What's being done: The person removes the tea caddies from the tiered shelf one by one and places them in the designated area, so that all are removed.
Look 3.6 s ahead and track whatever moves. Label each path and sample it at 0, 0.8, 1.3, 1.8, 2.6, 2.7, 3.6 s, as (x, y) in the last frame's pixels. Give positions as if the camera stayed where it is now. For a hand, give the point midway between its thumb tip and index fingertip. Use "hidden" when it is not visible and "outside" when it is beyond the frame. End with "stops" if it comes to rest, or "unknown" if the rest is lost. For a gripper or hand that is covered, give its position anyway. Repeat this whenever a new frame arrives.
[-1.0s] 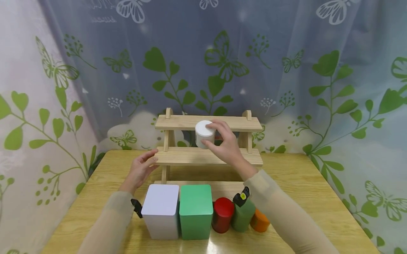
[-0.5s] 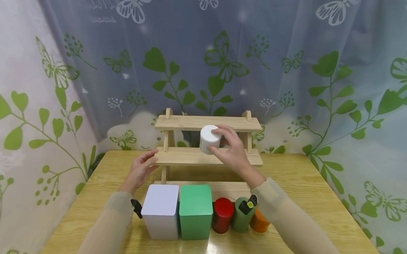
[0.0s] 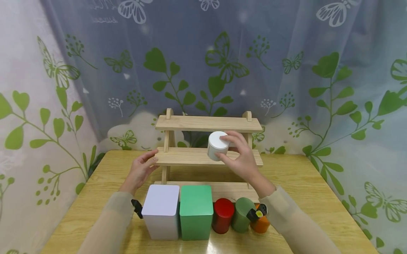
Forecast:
small white cylindrical tea caddy: (218, 145) (233, 157) (245, 163) (257, 172) (282, 191) (283, 194) (286, 214)
right hand: (219, 146) (235, 158) (245, 164) (257, 173) (279, 190) (281, 192) (282, 208)

